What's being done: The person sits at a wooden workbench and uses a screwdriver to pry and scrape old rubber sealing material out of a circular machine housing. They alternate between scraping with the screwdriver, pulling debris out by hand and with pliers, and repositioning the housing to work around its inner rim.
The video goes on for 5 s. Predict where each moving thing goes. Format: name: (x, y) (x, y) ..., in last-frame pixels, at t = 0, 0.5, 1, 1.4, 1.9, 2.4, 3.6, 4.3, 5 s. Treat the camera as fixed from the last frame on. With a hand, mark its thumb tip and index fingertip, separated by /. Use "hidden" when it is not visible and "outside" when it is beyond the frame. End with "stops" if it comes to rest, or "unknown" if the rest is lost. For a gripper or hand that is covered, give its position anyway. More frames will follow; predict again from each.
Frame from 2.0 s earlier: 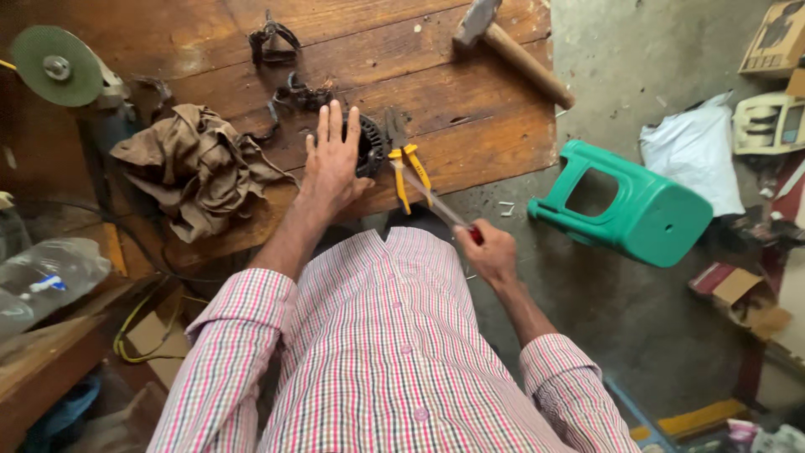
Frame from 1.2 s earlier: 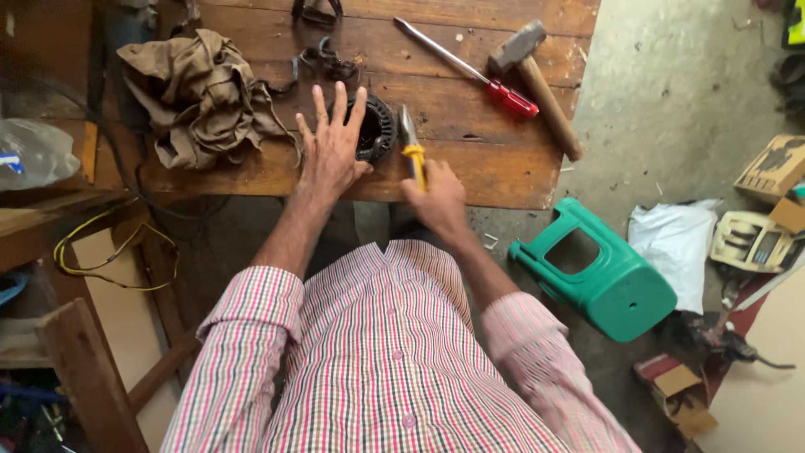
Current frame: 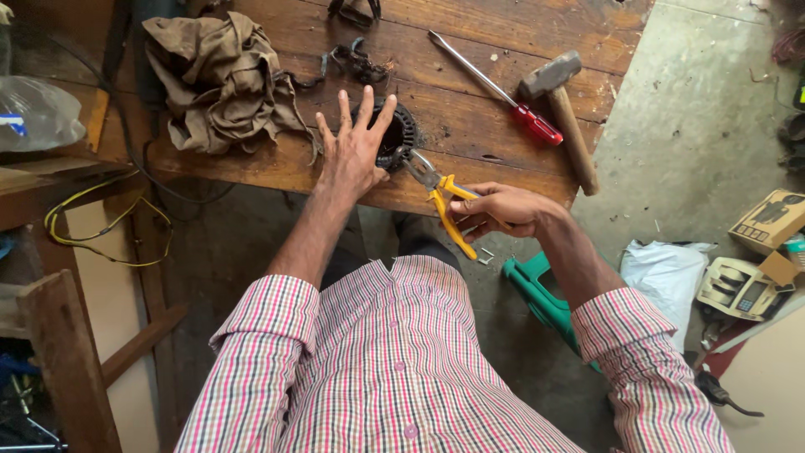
yellow-handled pliers: (444, 193) (440, 194) (435, 190) (427, 196) (416, 198) (438, 184) (397, 209) (422, 202) (438, 222)
black circular slotted housing: (389, 135) (389, 135) (389, 135) (389, 135) (389, 135) (389, 135) (398, 130) (402, 150) (419, 177)
left hand: (384, 176)/(392, 97) (386, 177)/(392, 97) (385, 179)/(393, 97) (382, 174)/(391, 93) (381, 173)/(389, 93) (395, 167)/(388, 85) (402, 132)/(387, 136) (406, 101)/(389, 87) (445, 100)/(430, 104)
right hand: (456, 205)/(441, 203) (456, 206)/(440, 205) (445, 197)/(430, 202) (422, 214)/(422, 219) (408, 214)/(426, 199) (442, 209)/(459, 181) (400, 236)/(375, 218) (405, 212)/(402, 226) (424, 234)/(444, 238)

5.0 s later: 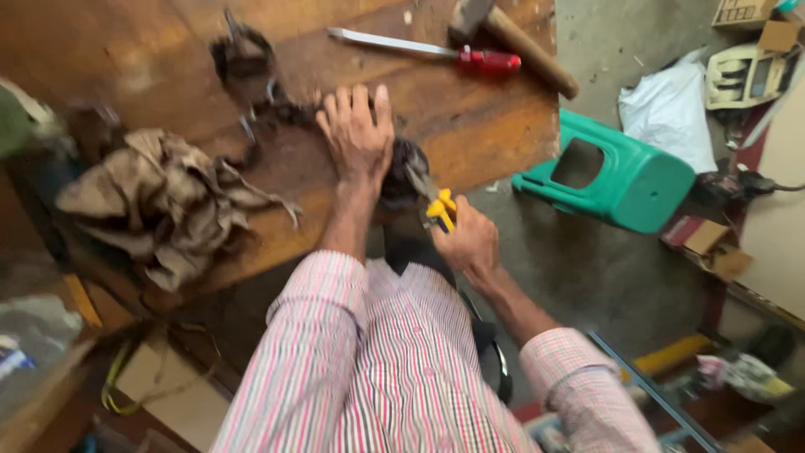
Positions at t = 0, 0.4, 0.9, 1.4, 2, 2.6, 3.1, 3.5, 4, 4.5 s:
yellow-handled pliers: (440, 205) (434, 198) (424, 190) (429, 191) (407, 190) (475, 134) stops
bunch of dark tangled scraps: (279, 113) (279, 113) (279, 113) (279, 113) (279, 113) (279, 113) (279, 113) (279, 113) (267, 112) (232, 80)
left hand: (383, 91)/(370, 101) (387, 96)/(373, 100) (403, 181)/(400, 138) (393, 183)/(384, 168) (385, 196)/(376, 192) (405, 204)/(397, 195) (445, 252)/(424, 213) (376, 217)/(370, 206) (266, 132)/(244, 135) (235, 101)/(224, 104)
right hand: (433, 222)/(453, 214) (432, 213)/(451, 193) (434, 216)/(427, 219) (457, 199)/(437, 215) (418, 218)/(415, 219) (478, 164)/(490, 112) (442, 213)/(424, 195) (391, 202)/(375, 184) (284, 130)/(268, 77) (259, 108)/(228, 53)

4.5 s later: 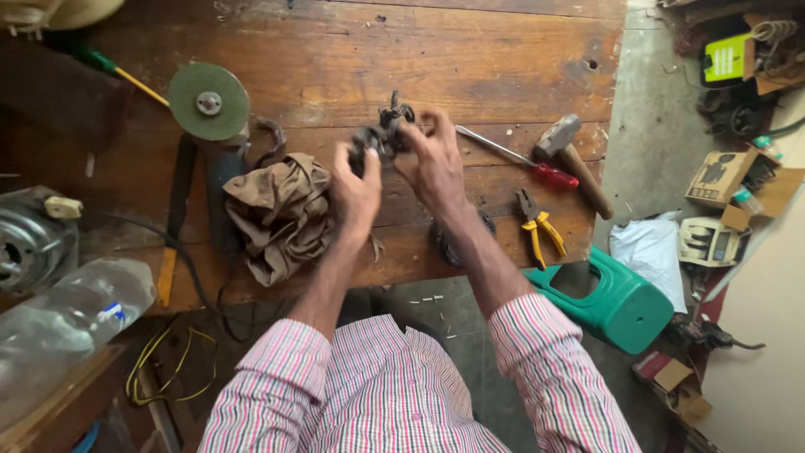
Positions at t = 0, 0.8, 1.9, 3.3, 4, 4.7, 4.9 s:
bunch of dark tangled scraps: (381, 136) (348, 135) (450, 143) (378, 162) (433, 147) (636, 347) (662, 413)
left hand: (374, 150)/(361, 150) (341, 158)/(286, 124) (437, 143)/(450, 107) (375, 146)/(378, 133) (428, 138)/(430, 116) (667, 370)/(679, 361) (694, 430)/(704, 424)
right hand: (394, 161)/(398, 119) (371, 145)/(369, 108) (443, 160)/(455, 122) (374, 153)/(402, 129) (438, 159)/(449, 133) (656, 378)/(662, 366) (689, 447)/(695, 436)

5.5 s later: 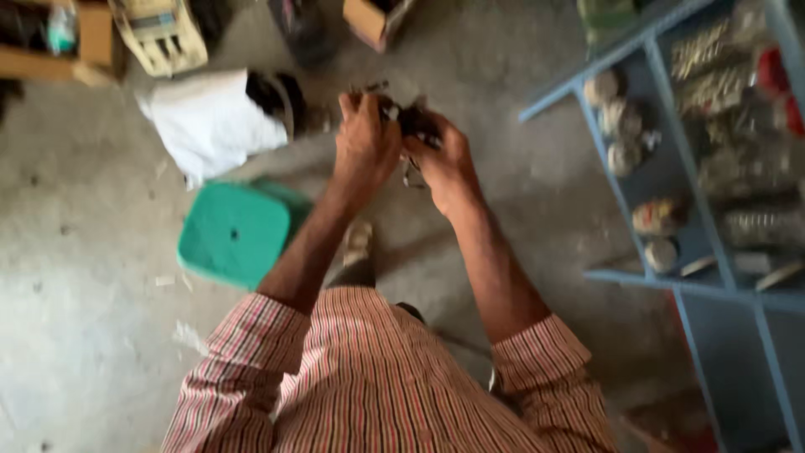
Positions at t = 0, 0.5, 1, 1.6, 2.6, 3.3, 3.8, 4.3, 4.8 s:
bunch of dark tangled scraps: (405, 121) outside outside outside hidden hidden hidden hidden hidden
left hand: (397, 112)/(389, 82) outside outside outside (433, 366)/(431, 375) outside outside outside outside
right hand: (403, 124)/(397, 116) outside outside outside (298, 229)/(287, 226) outside outside outside outside

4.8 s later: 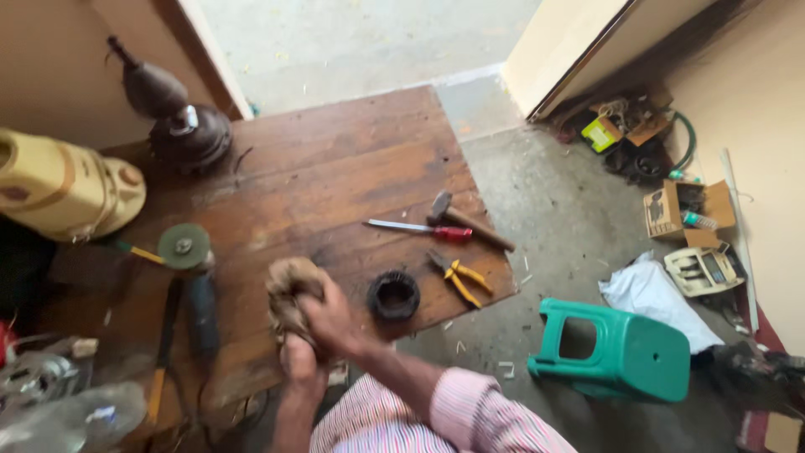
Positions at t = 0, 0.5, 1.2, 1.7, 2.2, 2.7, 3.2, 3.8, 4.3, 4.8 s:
red-handled screwdriver: (421, 228) (421, 228) (421, 228) (421, 228) (421, 228) (423, 238) (467, 302) (459, 289) (459, 292) (450, 278)
brown cloth rag: (297, 299) (261, 328) (243, 330) (245, 344) stops
left hand: (295, 326)/(306, 312) (230, 318)/(236, 305) (243, 325)/(238, 316) (307, 319)/(283, 297) (418, 307)/(362, 282) (415, 305)/(358, 286) (406, 316)/(357, 282) stops
right hand: (303, 296)/(304, 277) (253, 361)/(245, 349) (262, 348)/(256, 329) (431, 346)/(432, 337) (452, 246)/(456, 228) (450, 247)/(452, 234) (493, 310)/(492, 299) (483, 288)/(481, 288) (480, 282)/(489, 293) (463, 278)/(484, 272)

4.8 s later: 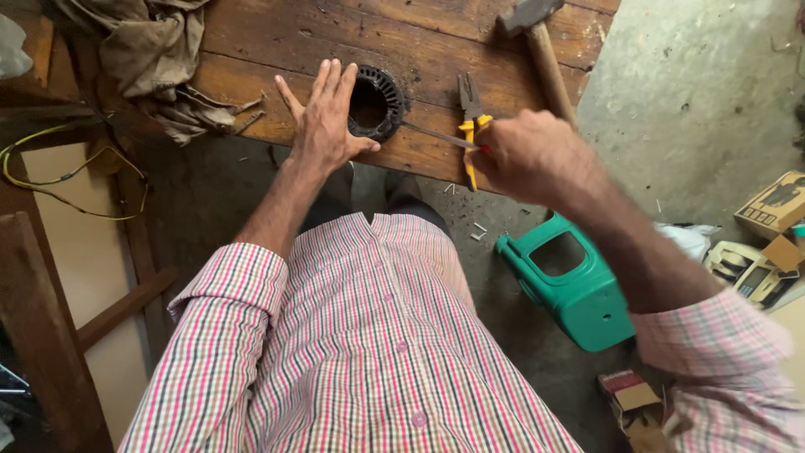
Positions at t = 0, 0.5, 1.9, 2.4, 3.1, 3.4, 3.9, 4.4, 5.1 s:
red-handled screwdriver: (455, 141) (423, 128) (460, 116) (458, 106) (457, 130) (466, 131) (411, 144) (390, 150) (405, 132)
black circular slotted housing: (371, 103) (371, 104) (365, 90) stops
left hand: (382, 148)/(351, 64) (386, 147)/(355, 63) (377, 141)/(335, 42) (369, 140)/(337, 42) (369, 141)/(337, 44) (369, 141)/(340, 44) (371, 141)/(341, 44) (371, 136)/(340, 44) (373, 136)/(347, 47)
right hand: (465, 158)/(500, 168) (454, 132)/(467, 146) (496, 150)/(496, 128) (490, 124)/(489, 108) (479, 151)/(492, 141) (491, 169)/(497, 148) (428, 184)/(438, 165) (391, 197)/(404, 181) (424, 183)/(428, 153)

